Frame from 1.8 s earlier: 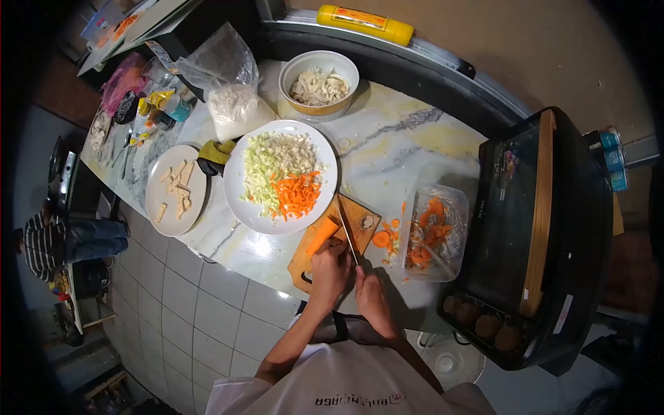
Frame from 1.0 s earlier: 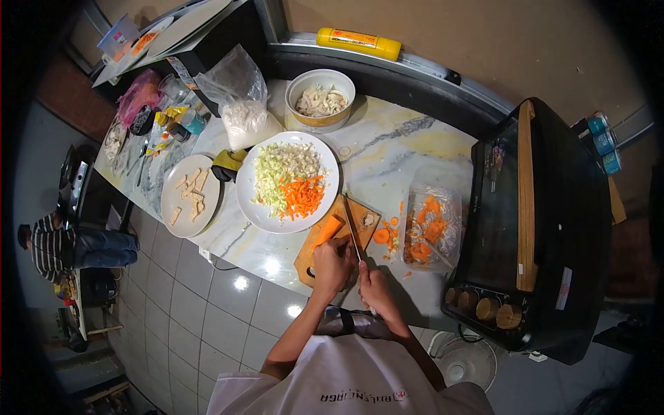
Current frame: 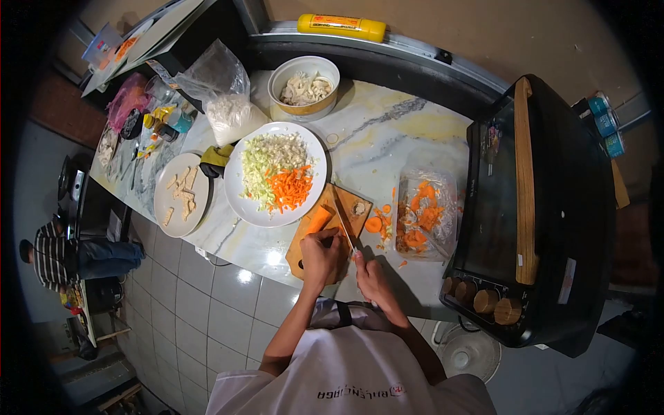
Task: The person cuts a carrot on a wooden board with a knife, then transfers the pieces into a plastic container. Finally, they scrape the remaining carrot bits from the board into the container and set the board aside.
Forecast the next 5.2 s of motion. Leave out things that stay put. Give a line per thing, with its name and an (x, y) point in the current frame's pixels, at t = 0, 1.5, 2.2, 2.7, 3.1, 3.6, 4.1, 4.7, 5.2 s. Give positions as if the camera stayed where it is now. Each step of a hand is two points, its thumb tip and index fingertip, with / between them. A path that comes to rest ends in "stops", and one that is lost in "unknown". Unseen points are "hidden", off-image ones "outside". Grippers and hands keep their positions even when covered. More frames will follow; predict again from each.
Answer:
kitchen knife: (345, 224) (346, 226) (349, 226) (345, 228) (345, 227) (345, 224) (350, 219) (354, 231) (364, 228)
left hand: (337, 235)/(335, 230) (340, 235)/(339, 230) (339, 230)/(337, 226) (339, 230)/(338, 227) (339, 232)/(339, 227) (339, 230)/(338, 225) (341, 229)/(340, 225) (344, 229)/(350, 225) (339, 234)/(337, 223)
right hand: (355, 254)/(360, 280) (350, 248)/(354, 276) (355, 248)/(356, 274) (351, 248)/(354, 274) (350, 248)/(354, 275) (349, 247)/(353, 273) (360, 244)/(359, 276) (367, 247)/(371, 279) (375, 246)/(374, 278)

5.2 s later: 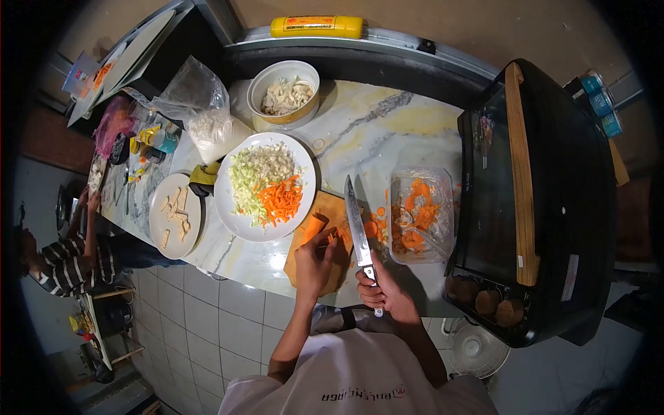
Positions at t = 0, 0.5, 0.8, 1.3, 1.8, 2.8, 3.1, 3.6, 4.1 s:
right hand: (371, 251)/(373, 284) (369, 255)/(374, 285) (366, 259)/(369, 290) (365, 260)/(369, 292) (363, 259)/(367, 293) (358, 261)/(359, 286) stops

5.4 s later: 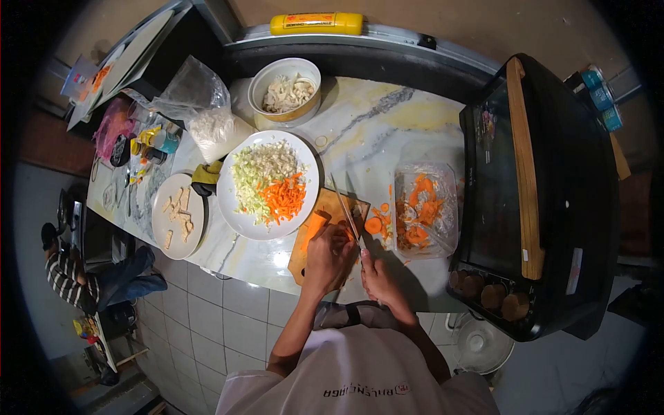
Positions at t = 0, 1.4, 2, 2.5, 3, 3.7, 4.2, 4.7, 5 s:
kitchen knife: (352, 223) (354, 235) (353, 238) (351, 236) (364, 227) (371, 226) (373, 225) (364, 226) (365, 226)
bunch of small carrot pieces: (348, 233) (346, 239) hidden hidden (353, 232) (351, 229) (347, 222) (268, 191) (279, 193)
left hand: (349, 245)/(344, 232) (343, 241)/(344, 235) (338, 244)/(343, 237) (337, 244)/(342, 238) (350, 243)/(344, 227) (350, 242)/(350, 228) (342, 232)/(339, 225) (268, 186)/(266, 189) (259, 182)/(257, 177)
right hand: (364, 250)/(364, 279) (368, 259)/(373, 279) (366, 262)/(374, 281) (363, 261)/(369, 281) (377, 252)/(380, 280) (386, 251)/(386, 280) (388, 250)/(387, 281) (379, 250)/(381, 281) (380, 251)/(382, 281)

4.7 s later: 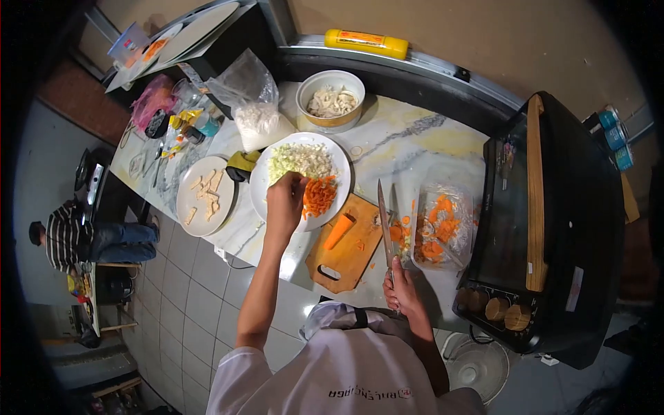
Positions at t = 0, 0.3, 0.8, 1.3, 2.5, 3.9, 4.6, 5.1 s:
kitchen knife: (386, 232) (386, 232) (391, 235) (392, 236) (389, 232) (376, 241) stops
round carrot slice: (395, 232) (395, 232) (395, 232) (395, 232) (395, 232) (364, 242) stops
left hand: (306, 178)/(303, 182) (297, 174)/(296, 170) (296, 177)/(298, 166) (362, 250)/(363, 240) (331, 219)/(332, 211) (361, 254)/(361, 237) stops
right hand: (396, 256)/(393, 287) (397, 258)/(394, 287) (400, 260)/(395, 289) (401, 264)/(395, 292) (399, 260)/(395, 289) (385, 270)/(384, 297) stops

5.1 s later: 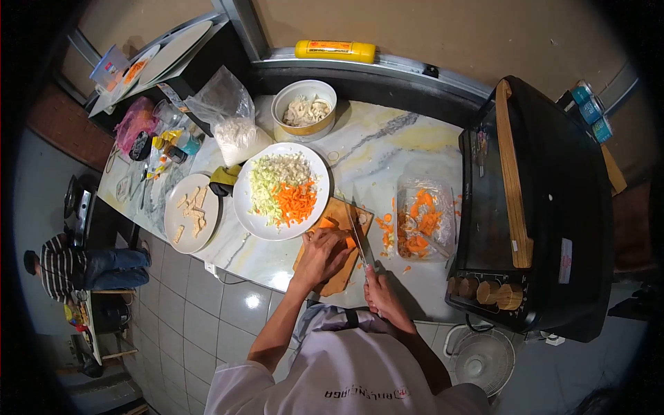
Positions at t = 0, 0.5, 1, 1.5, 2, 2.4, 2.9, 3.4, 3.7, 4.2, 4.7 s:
kitchen knife: (362, 241) (357, 233) (358, 236) (353, 230) stops
right hand: (370, 266)/(372, 291) (370, 260)/(371, 289) (366, 259)/(366, 287) (362, 259)/(361, 289) (358, 259)/(356, 281) stops

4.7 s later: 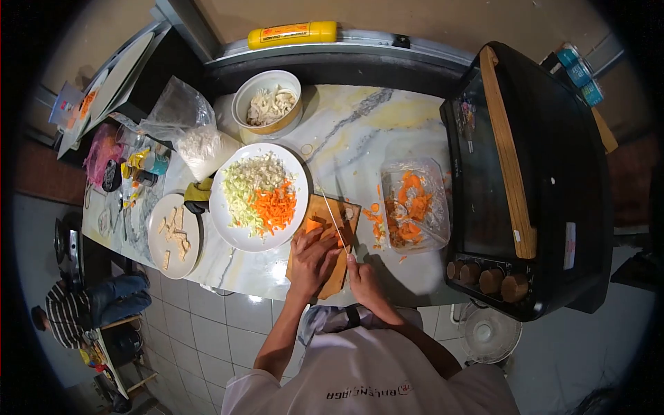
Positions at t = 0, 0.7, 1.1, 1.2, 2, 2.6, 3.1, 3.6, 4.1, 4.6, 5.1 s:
kitchen knife: (338, 229) (338, 239) (337, 239) (336, 239) (332, 230) (336, 223) hidden hidden hidden hidden (345, 248)
round carrot slice: (340, 243) (336, 242) (336, 242) (336, 242) hidden hidden (364, 219) (362, 227) (385, 222) (408, 217) (309, 232)
left hand: (335, 251)/(335, 239) (366, 188)/(368, 157) (361, 180)/(350, 146) (359, 175)/(343, 139) (327, 232)/(328, 221) (374, 233)/(376, 224) (359, 231)/(363, 212) (358, 241)/(365, 223) (385, 233)/(389, 217) (410, 228)/(409, 215) (314, 240)/(312, 232)
right hand: (347, 256)/(350, 277) (346, 257)/(349, 277) (344, 257)/(348, 279) (342, 257)/(348, 281) (341, 255)/(345, 277) (340, 262)/(343, 249) (342, 258)/(345, 272) (344, 254)/(343, 281) (345, 260)/(343, 276) (343, 263)/(340, 266) (335, 267)/(347, 273)

